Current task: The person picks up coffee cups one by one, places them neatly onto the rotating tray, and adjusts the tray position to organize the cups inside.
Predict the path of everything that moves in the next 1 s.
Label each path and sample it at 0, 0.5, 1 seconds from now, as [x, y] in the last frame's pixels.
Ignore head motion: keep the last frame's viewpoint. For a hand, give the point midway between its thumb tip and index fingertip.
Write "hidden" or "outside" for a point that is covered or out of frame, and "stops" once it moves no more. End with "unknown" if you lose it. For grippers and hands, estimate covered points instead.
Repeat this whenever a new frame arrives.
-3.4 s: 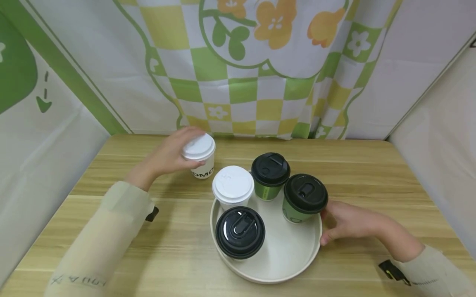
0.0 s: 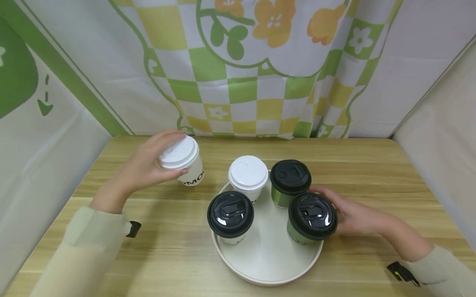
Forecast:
white coffee cup with white lid: [184, 161] [176, 168] [172, 177]
left hand: [181, 155] [175, 164] [171, 172]

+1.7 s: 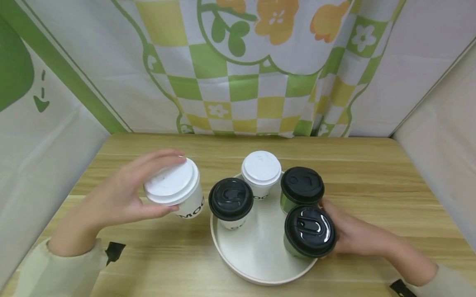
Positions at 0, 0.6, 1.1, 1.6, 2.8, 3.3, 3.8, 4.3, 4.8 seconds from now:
white coffee cup with white lid: [176, 187] [174, 189] [177, 196] [184, 201] [212, 215] [230, 223] [245, 233] [250, 237] [246, 238]
white coffee cup with white lid: [261, 174] [262, 175] [262, 175] [265, 174] [275, 176] stops
white coffee cup with black lid: [231, 205] [231, 205] [231, 205] [232, 201] [238, 193] [237, 188] stops
green coffee cup with matte black lid: [301, 191] [302, 191] [302, 191] [304, 195] [310, 204] stops
green coffee cup with glossy black lid: [309, 233] [309, 233] [309, 233] [307, 237] [299, 246] stops
left hand: [176, 184] [173, 186] [176, 193] [185, 197] [211, 213] [230, 223] [245, 235] stops
right hand: [304, 221] [313, 198] [305, 196] [307, 200] [307, 216] stops

